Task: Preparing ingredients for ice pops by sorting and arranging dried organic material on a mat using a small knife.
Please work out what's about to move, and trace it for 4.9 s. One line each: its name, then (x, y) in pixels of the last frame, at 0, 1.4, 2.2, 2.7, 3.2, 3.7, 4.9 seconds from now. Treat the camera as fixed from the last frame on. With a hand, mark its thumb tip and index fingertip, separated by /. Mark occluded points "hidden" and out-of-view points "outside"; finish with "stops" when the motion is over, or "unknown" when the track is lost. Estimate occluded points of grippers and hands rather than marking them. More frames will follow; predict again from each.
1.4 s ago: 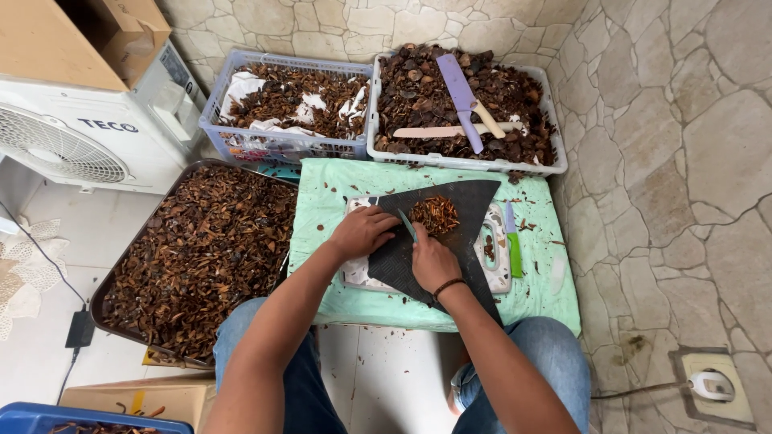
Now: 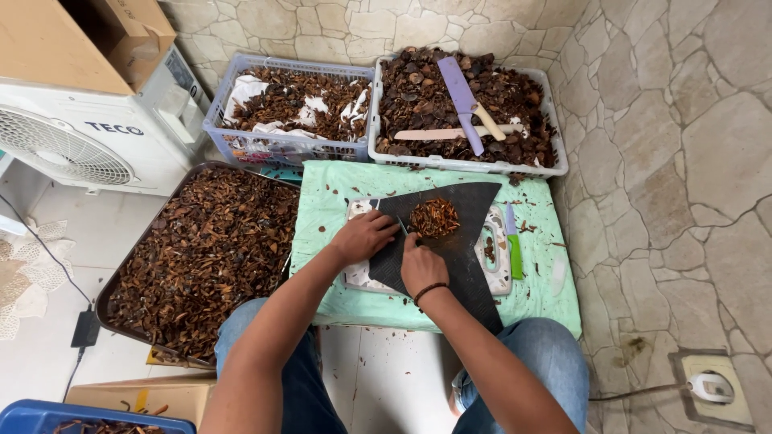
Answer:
small teal knife: (404, 228) (413, 235) (405, 232) (415, 244) (421, 238) (440, 226) (469, 216)
left hand: (394, 238)/(399, 228) (392, 238)/(400, 228) (392, 239)/(399, 228) (397, 229)/(398, 226) (402, 228)/(405, 219) (406, 227)/(403, 222) (319, 185)/(314, 170)
right hand: (412, 253)/(415, 236) (420, 257)/(423, 245) (411, 257)/(415, 240) (425, 258)/(428, 253) (430, 254)/(433, 250) (447, 243)/(449, 235) (463, 237)/(474, 221)

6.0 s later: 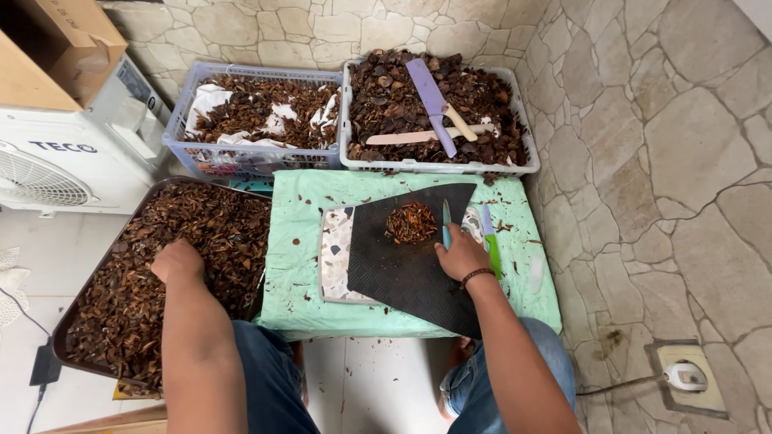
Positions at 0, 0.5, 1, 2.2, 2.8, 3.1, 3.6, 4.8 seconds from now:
small teal knife: (446, 224) (447, 224) (445, 224) (399, 249) (404, 238) (401, 246) (401, 250) (396, 245)
small dried brown piece: hidden hidden hidden (368, 220) (381, 226) stops
left hand: (186, 254)/(182, 258) (186, 252)/(178, 250) (181, 257)/(172, 255) (366, 217)/(369, 211) (372, 222)/(376, 216) (380, 235)/(379, 222) (378, 235)/(375, 228) (371, 235)/(374, 226)
right hand: (437, 243)/(448, 227) (439, 245)/(449, 227) (440, 247)/(447, 226) (413, 260)/(414, 253) (422, 249)/(420, 244) (411, 258)/(415, 252) (412, 263)/(414, 252) (405, 263)/(409, 255)

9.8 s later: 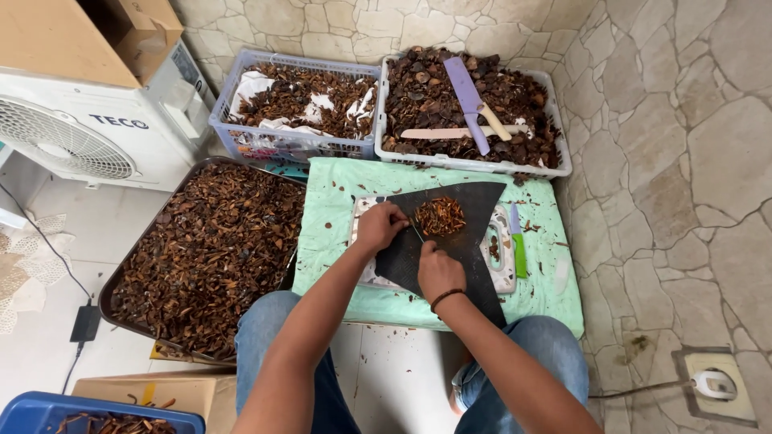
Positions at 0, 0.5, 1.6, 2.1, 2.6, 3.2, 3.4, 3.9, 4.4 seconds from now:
small dried brown piece: (409, 222) (409, 223) (396, 211) (406, 221) stops
left hand: (406, 223)/(404, 220) (405, 223)/(405, 218) (391, 210)/(392, 207) (399, 219)/(404, 218) (398, 222)/(398, 218) (401, 224)/(403, 220) (403, 226)/(404, 221) (405, 226)/(404, 224) (398, 235)/(402, 229)

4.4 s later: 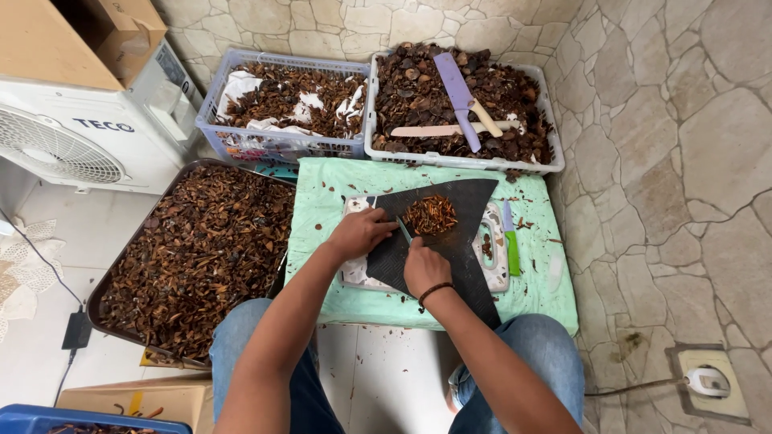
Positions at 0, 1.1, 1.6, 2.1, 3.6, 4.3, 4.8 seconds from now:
small teal knife: (404, 231) (402, 229) (405, 236) (401, 227) (408, 236) (424, 249) (413, 250)
small dried brown piece: (398, 224) (396, 225) (396, 227) (395, 224) (398, 223) (405, 225) (415, 212)
left hand: (389, 234)/(393, 227) (392, 238)/(394, 229) (392, 238)/(395, 229) (392, 237)/(390, 232) (393, 227)/(394, 226) (402, 232)/(398, 220) (414, 212)/(419, 206)
right hand: (413, 251)/(421, 244) (410, 252)/(417, 243) (413, 254)/(420, 251) (404, 249)/(414, 250) (413, 252)/(421, 253) (433, 260)/(440, 271) (423, 264)/(432, 271)

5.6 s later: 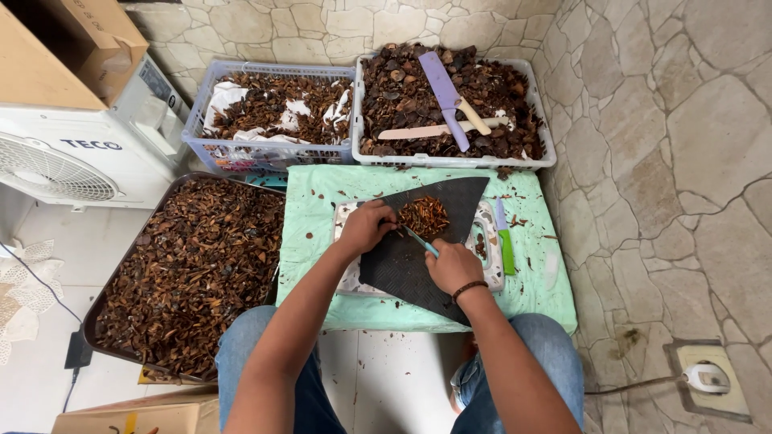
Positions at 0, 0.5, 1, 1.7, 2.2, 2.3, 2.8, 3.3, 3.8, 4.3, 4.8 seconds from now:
small teal knife: (422, 242) (419, 240) (411, 239) (407, 242) (403, 236) (400, 235) (396, 234) (397, 234) (394, 231) (399, 238) (404, 238)
right hand: (430, 253)/(435, 261) (428, 253)/(432, 260) (419, 250)/(427, 261) (414, 256)/(423, 260) (411, 255)/(417, 257) (409, 255)/(416, 253) (406, 252)/(413, 252) (407, 254)/(415, 255) (402, 250)/(409, 251) (410, 261)/(416, 260) (412, 255)/(420, 261)

